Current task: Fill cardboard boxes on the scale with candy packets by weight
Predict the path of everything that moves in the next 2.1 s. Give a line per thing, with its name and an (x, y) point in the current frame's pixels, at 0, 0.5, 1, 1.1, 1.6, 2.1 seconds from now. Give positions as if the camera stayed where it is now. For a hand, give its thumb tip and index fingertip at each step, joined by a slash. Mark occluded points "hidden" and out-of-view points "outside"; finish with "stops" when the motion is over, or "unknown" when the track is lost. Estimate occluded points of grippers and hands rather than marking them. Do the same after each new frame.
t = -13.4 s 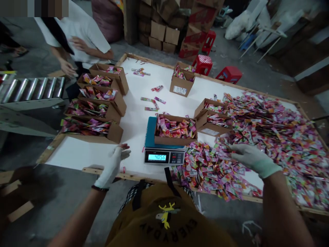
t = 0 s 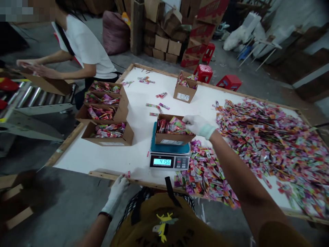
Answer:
small bunch of candy packets: hidden hidden (173, 127) (173, 126) (225, 130) (218, 131)
right hand: (184, 126)/(184, 126) (209, 134)/(209, 136) (173, 123)/(171, 124) (175, 122)/(173, 123) (237, 117)/(237, 121) (222, 126)/(224, 130)

